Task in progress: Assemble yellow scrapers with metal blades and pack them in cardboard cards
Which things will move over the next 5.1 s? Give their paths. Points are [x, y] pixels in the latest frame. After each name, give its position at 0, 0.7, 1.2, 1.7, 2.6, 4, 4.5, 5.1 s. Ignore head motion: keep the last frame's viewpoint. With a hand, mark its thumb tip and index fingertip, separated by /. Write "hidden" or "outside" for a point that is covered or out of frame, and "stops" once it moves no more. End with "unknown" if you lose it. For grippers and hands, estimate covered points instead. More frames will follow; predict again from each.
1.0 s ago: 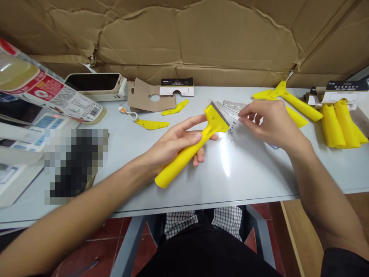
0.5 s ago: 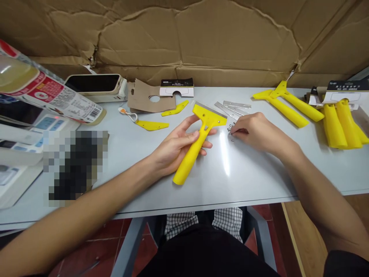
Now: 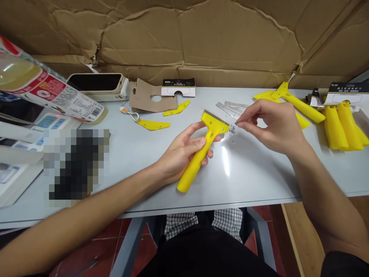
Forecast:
yellow scraper with metal blade: [202, 152] [206, 162] [206, 163] [208, 164] [196, 148] [199, 152] stops
clear-handled screwdriver: hidden hidden hidden hidden [262, 132] [240, 123] stops
small metal screw: [236, 124] [222, 137] [223, 137] hidden hidden hidden hidden hidden
left hand: [209, 139]/[209, 125] [218, 149]/[216, 138] [218, 150]/[217, 140] [217, 149]/[219, 138] [203, 132]/[202, 121] [209, 137]/[206, 128] stops
right hand: [240, 124]/[241, 125] [227, 134]/[225, 137] [227, 135]/[225, 135] [218, 133]/[229, 124] [259, 133]/[261, 132] [241, 125]/[234, 127] [246, 128]/[233, 130] [241, 133]/[234, 130]

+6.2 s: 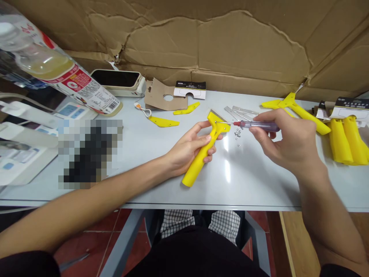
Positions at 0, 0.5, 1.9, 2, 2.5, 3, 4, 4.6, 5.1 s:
right hand: [251, 128]/[255, 127] [250, 130]/[252, 127] [250, 127]/[255, 128] [252, 127]/[254, 130] [249, 130]/[252, 128] [249, 133]/[250, 127] [249, 136]/[252, 129] [250, 134]/[253, 131] [250, 129]/[250, 126]

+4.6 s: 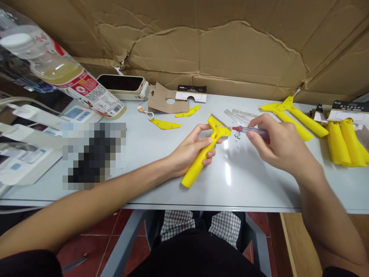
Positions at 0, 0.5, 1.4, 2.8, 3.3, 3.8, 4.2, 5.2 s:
yellow scraper with metal blade: [204, 153] [204, 153] [205, 155] [204, 156] [205, 151] [217, 155] [221, 152] [222, 152]
clear-handled screwdriver: [247, 130] [247, 128] [249, 134] hidden hidden [273, 143] stops
left hand: [216, 139]/[212, 130] [217, 139]/[212, 130] [218, 140]/[213, 133] [217, 139]/[218, 138] [216, 134]/[212, 137] [221, 142]/[218, 139] [189, 111]/[189, 100] [188, 95]/[174, 74]
right hand: [249, 136]/[252, 133] [249, 131]/[249, 128] [245, 136]/[249, 141] unknown

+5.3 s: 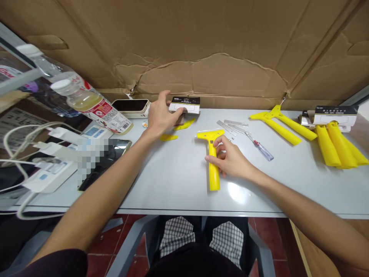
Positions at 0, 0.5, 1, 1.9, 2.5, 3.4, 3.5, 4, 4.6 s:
yellow scraper with metal blade: [213, 158] [218, 154] [236, 128] [224, 143] [220, 143] [195, 169] [197, 164] [205, 164] [215, 157]
black and white cardboard packaging card: [186, 105] [185, 118] [205, 159] [210, 157] [205, 151] [198, 141] [192, 133] [193, 134] [199, 132]
left hand: [182, 109]/[171, 94] [186, 126]/[178, 112] [204, 163]/[208, 163] [208, 160]/[201, 155] [204, 152]/[195, 148] [197, 141]/[191, 133] [192, 137]/[185, 130] [192, 136]/[185, 130] [198, 135]/[193, 134]
right hand: [205, 157]/[215, 148] [208, 154]/[220, 143] [227, 126]/[245, 118] [214, 140]/[225, 144] [230, 124]/[234, 127] [218, 133]/[216, 135] [212, 140]/[217, 135] [200, 168]/[218, 147] [206, 158]/[206, 142]

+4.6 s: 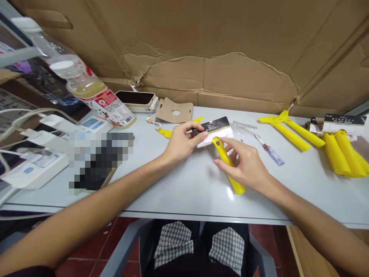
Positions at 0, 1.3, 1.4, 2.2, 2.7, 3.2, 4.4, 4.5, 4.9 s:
yellow scraper with metal blade: [225, 158] [224, 161] [224, 162] [220, 158] [220, 158] [220, 158] [224, 177] [226, 181] [235, 184]
black and white cardboard packaging card: [212, 132] [223, 133] [223, 133] [218, 133] [218, 133] [218, 133] [213, 134] [212, 136] [221, 169]
left hand: [210, 135]/[204, 133] [210, 144]/[220, 142] [210, 144]/[220, 142] [204, 158]/[208, 149] [199, 168]/[202, 150] stops
right hand: [218, 159]/[217, 142] [222, 150]/[221, 140] [222, 150]/[221, 139] [233, 162]/[229, 151] [235, 175]/[244, 154] [235, 175]/[242, 153] [209, 145]/[212, 143] [213, 149]/[212, 146] [232, 186]/[220, 177]

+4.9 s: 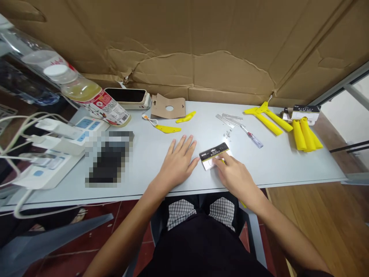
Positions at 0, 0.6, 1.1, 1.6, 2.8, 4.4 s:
yellow scraper with metal blade: [226, 165] [296, 173] [315, 117] [317, 127] [315, 138] [315, 143]
black and white cardboard packaging card: [214, 155] [287, 154] [310, 107] [313, 116] [313, 117] [313, 126]
right hand: [224, 167]/[215, 161] [289, 167]/[283, 158] [313, 114]/[313, 110] [308, 119]/[310, 117] [310, 129]/[310, 124] [316, 132]/[319, 130]

